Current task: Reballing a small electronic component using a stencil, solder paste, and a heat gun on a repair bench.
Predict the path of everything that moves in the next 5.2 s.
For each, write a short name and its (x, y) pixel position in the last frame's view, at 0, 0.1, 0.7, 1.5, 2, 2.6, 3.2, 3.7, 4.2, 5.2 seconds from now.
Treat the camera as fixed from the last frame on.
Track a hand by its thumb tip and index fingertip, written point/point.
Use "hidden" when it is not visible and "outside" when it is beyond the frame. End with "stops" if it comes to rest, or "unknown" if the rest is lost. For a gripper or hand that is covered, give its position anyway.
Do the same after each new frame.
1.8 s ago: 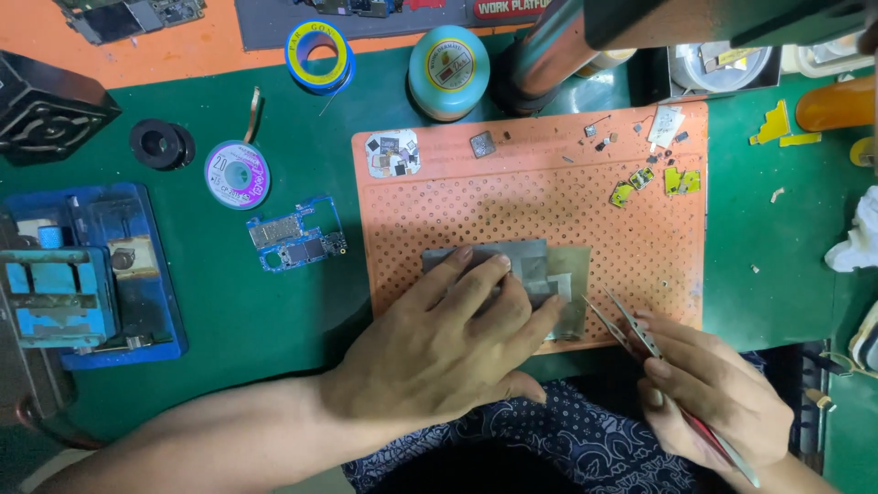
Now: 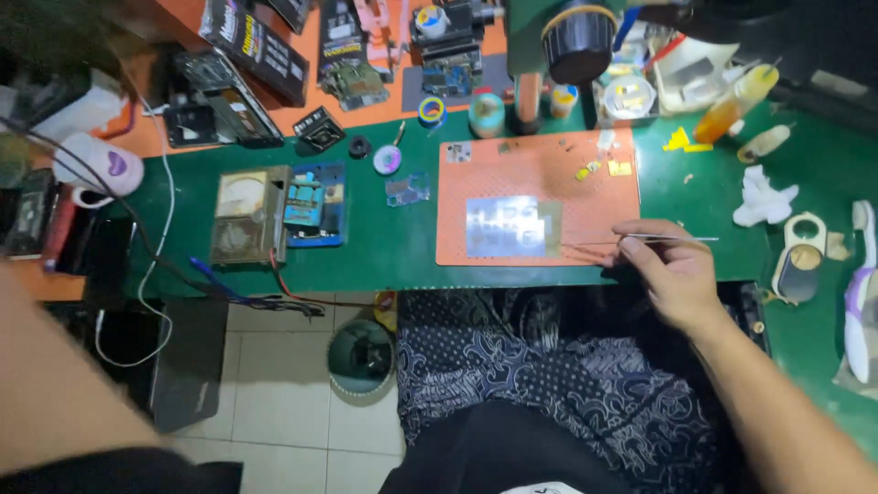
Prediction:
metal tweezers with red grip: (639, 242) (642, 241) (628, 218) (603, 234) (610, 233) stops
teal heat gun with black hose: hidden hidden (352, 172) (436, 139) (424, 129) (432, 132) (437, 135) stops
right hand: (626, 241)/(618, 232) (628, 243)/(622, 233) (615, 215)/(609, 216) (601, 227)/(597, 229) (598, 227)/(596, 230) (598, 226)/(598, 228) (597, 224)/(595, 227) stops

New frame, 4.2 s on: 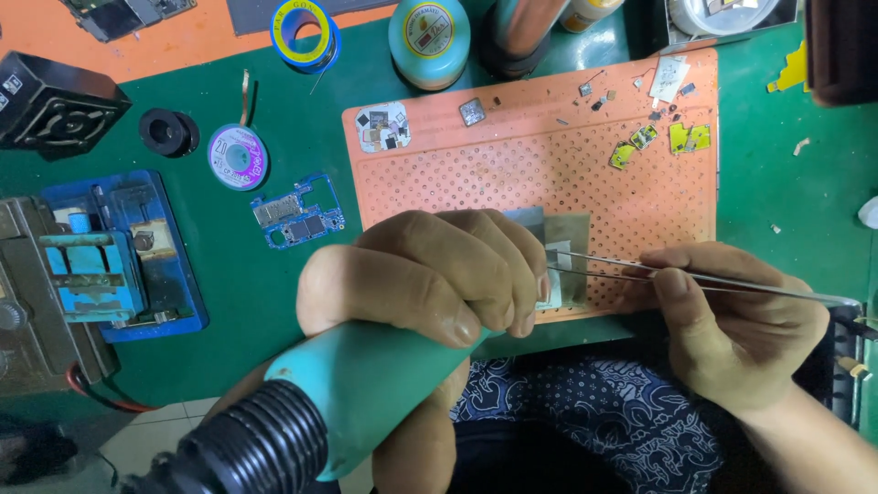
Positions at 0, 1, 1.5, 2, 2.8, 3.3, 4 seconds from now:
teal heat gun with black hose: (370, 384) (384, 384) (385, 386) (387, 386) (391, 386) (400, 386) (388, 388)
left hand: (430, 424)/(463, 340) (442, 377)/(472, 325) (442, 371)/(481, 334) (416, 378)/(459, 352) (417, 353)/(458, 340) (423, 343)/(463, 344) (453, 394)/(489, 348)

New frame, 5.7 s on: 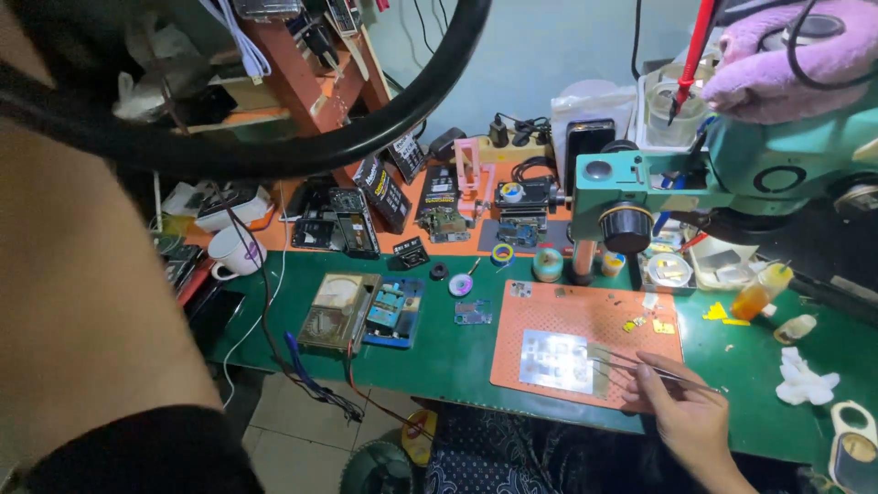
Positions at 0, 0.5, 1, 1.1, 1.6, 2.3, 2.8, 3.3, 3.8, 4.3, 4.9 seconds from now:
metal tweezers with red grip: (656, 372) (648, 377) (688, 373) (734, 370) (769, 395) stops
crumpled white tissue: (804, 380) (804, 380) (804, 380) (804, 380) (804, 380) (804, 380) (804, 380) (818, 380) outside (844, 345) (844, 345)
right hand: (643, 370)/(641, 358) (641, 372)/(638, 358) (661, 372)/(670, 347) (696, 399)/(716, 347) (731, 426)/(749, 393) (781, 452)/(795, 464) outside (801, 395)/(817, 369) outside (853, 374)/(855, 344) outside

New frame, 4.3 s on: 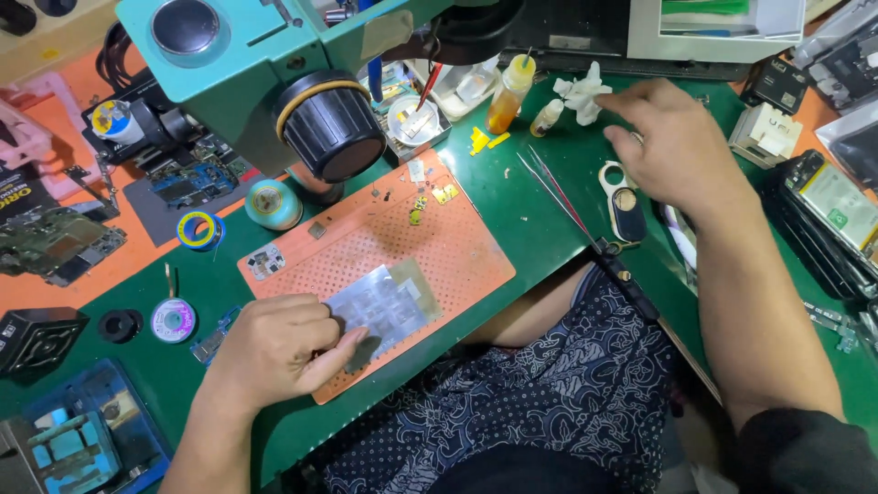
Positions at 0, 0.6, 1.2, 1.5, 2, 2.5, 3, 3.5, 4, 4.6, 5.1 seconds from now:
small razor blade piece: (640, 176) (644, 180) (634, 139) (506, 232) (390, 315) (374, 308) (366, 307) (365, 306) (366, 308) (367, 306) (377, 304)
left hand: (362, 334)/(313, 360) (356, 331)/(311, 355) (364, 329)/(320, 352) (383, 347)/(365, 327) (375, 338)/(351, 344) (343, 315)/(349, 343) (348, 311)/(355, 329) (352, 315)/(357, 326) (350, 317)/(356, 332) stops
right hand: (612, 133)/(601, 99) (641, 189)/(639, 185) (637, 151)/(646, 142) (517, 238)/(505, 216) (402, 325)/(392, 314) (379, 327)/(373, 314) (370, 330)/(366, 313) (370, 331)/(367, 308) (367, 331)/(367, 313) (376, 332)/(373, 311) (394, 319)/(385, 307)

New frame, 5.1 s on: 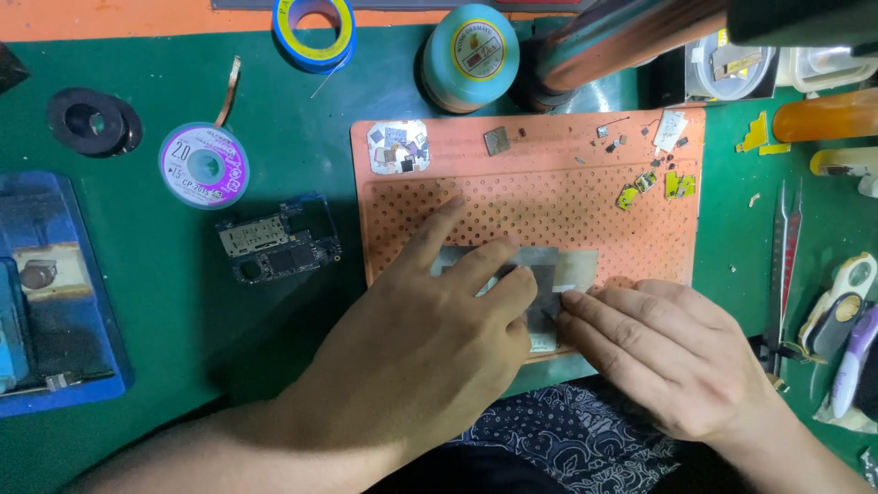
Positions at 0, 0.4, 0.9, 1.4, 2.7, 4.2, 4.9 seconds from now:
metal tweezers with red grip: (786, 263) (786, 263) (786, 263) (786, 263) (866, 252) hidden outside
crumpled white tissue: (874, 157) (874, 157) (874, 157) (874, 157) (874, 157) outside outside
small razor blade piece: (554, 310) (547, 304) (664, 279) (773, 256) outside outside (838, 292)
left hand: (520, 318)/(498, 335) (513, 321)/(494, 340) (514, 321)/(473, 369) (530, 375)/(576, 313) (828, 284)/(833, 287) outside (835, 361)/(829, 337)
right hand: (603, 365)/(565, 322) (583, 355)/(564, 313) (656, 374)/(642, 331) (820, 276)/(814, 257) outside outside outside/(863, 311)

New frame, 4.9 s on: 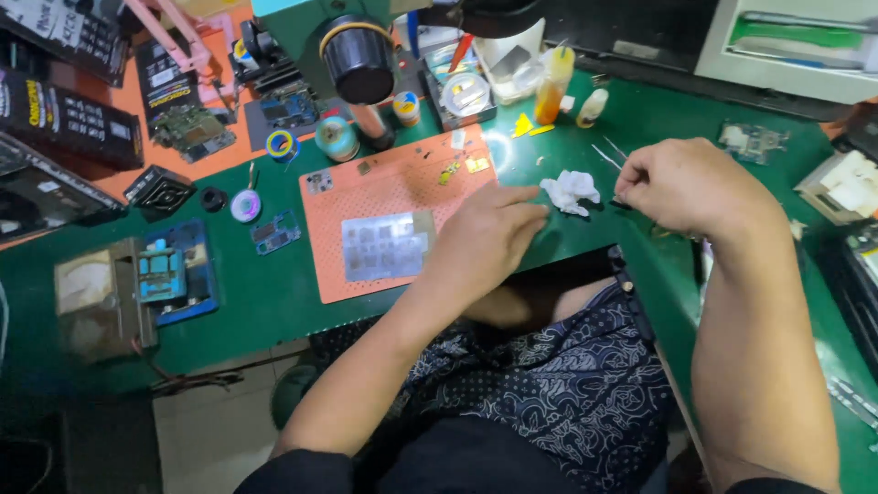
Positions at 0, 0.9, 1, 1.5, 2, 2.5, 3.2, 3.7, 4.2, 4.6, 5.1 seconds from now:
metal reballing stencil: (384, 247) (382, 248) (378, 248) (384, 241) (406, 219) (408, 218) (409, 218) (405, 251) (394, 236) (392, 265) (392, 265)
white label with small chip: hidden (417, 250) (413, 250) (430, 261) (462, 221) (461, 220) (475, 224) (488, 222) (479, 237) (470, 244) (462, 239)
left hand: (542, 222)/(545, 212) (387, 273)/(365, 222) (384, 266)/(362, 224) (387, 218)/(399, 211) (405, 200)/(415, 183) (414, 205)/(415, 182) (415, 205)/(416, 193) (393, 243)/(396, 229) (411, 250)/(423, 211) (435, 239)/(442, 230) (437, 233)/(442, 228)
right hand: (637, 190)/(622, 205) (683, 147)/(703, 100) (632, 181)/(638, 152) (534, 184)/(535, 182) (529, 170)/(525, 157) (545, 186)/(548, 188) (474, 215)/(471, 223) (489, 200)/(483, 215) (488, 217)/(488, 232) (478, 228)/(480, 242) (488, 221)/(482, 211)

